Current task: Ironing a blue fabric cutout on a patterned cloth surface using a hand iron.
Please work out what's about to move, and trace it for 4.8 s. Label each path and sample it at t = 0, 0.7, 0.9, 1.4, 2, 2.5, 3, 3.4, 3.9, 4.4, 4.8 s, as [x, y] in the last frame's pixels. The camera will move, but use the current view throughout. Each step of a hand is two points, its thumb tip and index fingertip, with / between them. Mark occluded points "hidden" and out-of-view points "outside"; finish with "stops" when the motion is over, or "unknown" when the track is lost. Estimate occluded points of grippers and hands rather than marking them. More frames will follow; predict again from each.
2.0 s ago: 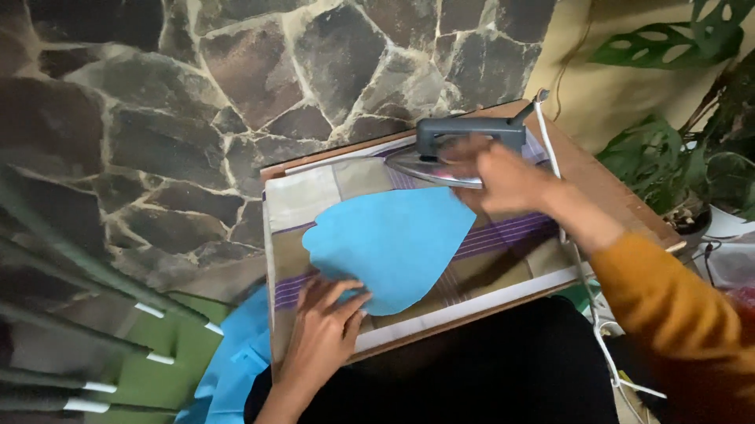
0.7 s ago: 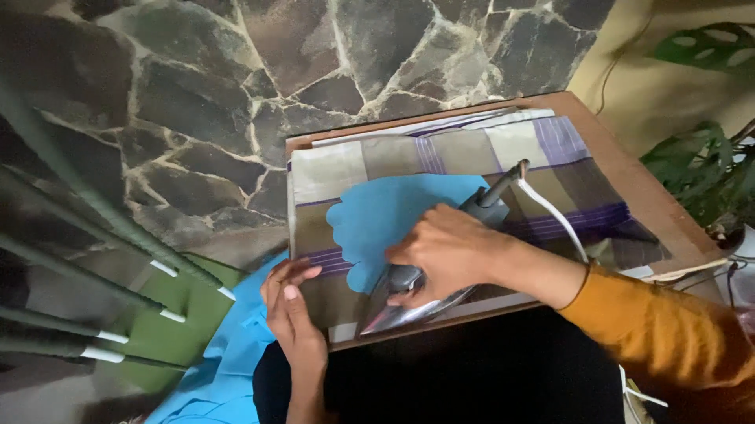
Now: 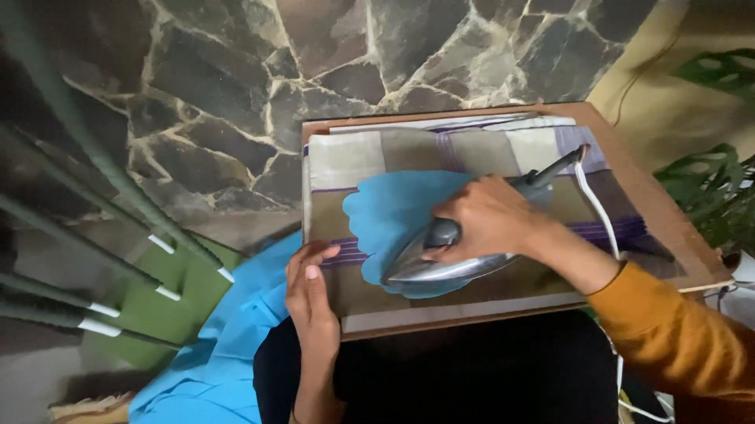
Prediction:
grey and silver clothes iron: [462, 245] [479, 211] [426, 223] [408, 205] [389, 192] [462, 228] [433, 174] [480, 238] [460, 270] [474, 235] [395, 203]
left hand: [315, 267]/[340, 254] [323, 270]/[320, 249] [326, 271]/[321, 247] [360, 278]/[359, 270] [369, 277]/[360, 269] [388, 286]/[366, 250] [394, 288]/[379, 255] [361, 271]/[344, 235] [333, 274]/[331, 242] [336, 273]/[334, 241] [349, 274]/[336, 255]
right hand: [430, 256]/[454, 226] [430, 211]/[465, 187] [379, 224]/[412, 192] [358, 204]/[399, 189] [337, 188]/[384, 173] [412, 218]/[446, 204] [388, 162]/[425, 148] [436, 235]/[466, 215] [419, 291]/[439, 267] [429, 234]/[462, 217] [345, 195]/[380, 176]

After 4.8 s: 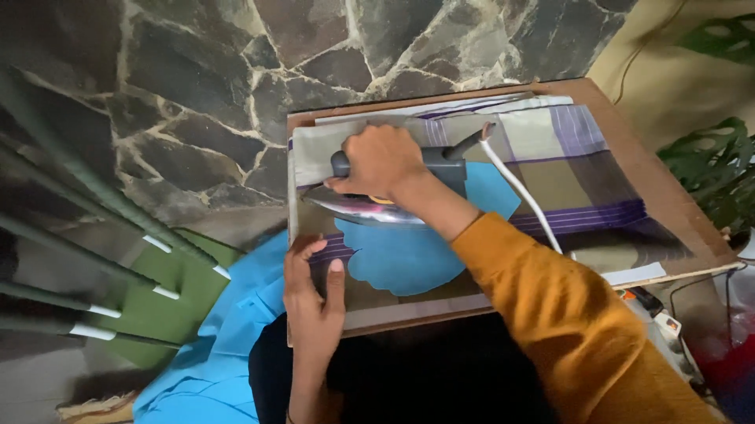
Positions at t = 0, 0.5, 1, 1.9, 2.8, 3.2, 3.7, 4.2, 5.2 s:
grey and silver clothes iron: [387, 191] [404, 202] [431, 228] [534, 171] [391, 187] [439, 239] [463, 256] [498, 250] [508, 180]
left hand: [339, 265]/[325, 247] [343, 266]/[327, 249] [370, 275]/[329, 233] [394, 283]/[382, 247] [347, 266]/[314, 231] [326, 266]/[304, 234] [318, 268]/[310, 236] [312, 271]/[306, 236] [409, 257]/[379, 217]
right hand: [335, 185]/[371, 163] [344, 195]/[388, 179] [374, 222]/[410, 202] [479, 154]/[526, 145] [339, 180]/[374, 160] [385, 245]/[415, 223] [429, 279]/[447, 254] [459, 262]/[481, 235] [456, 163]/[499, 148]

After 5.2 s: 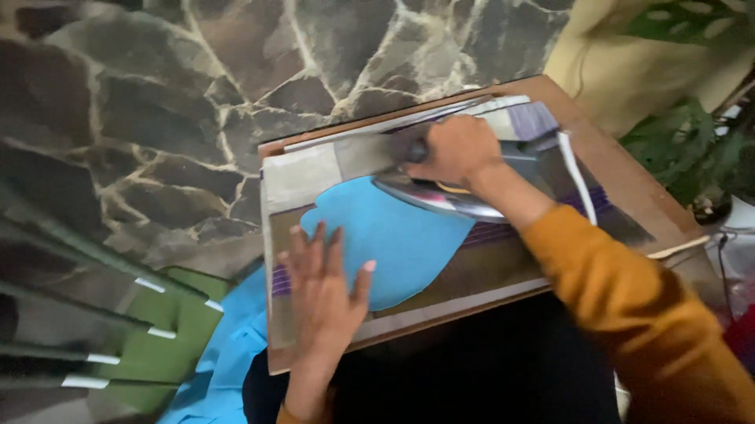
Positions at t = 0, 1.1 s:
grey and silver clothes iron: [462, 179] [506, 139]
left hand: [371, 267]/[338, 233] [307, 213]/[303, 215]
right hand: [409, 170]/[449, 150] [429, 159]/[438, 132]

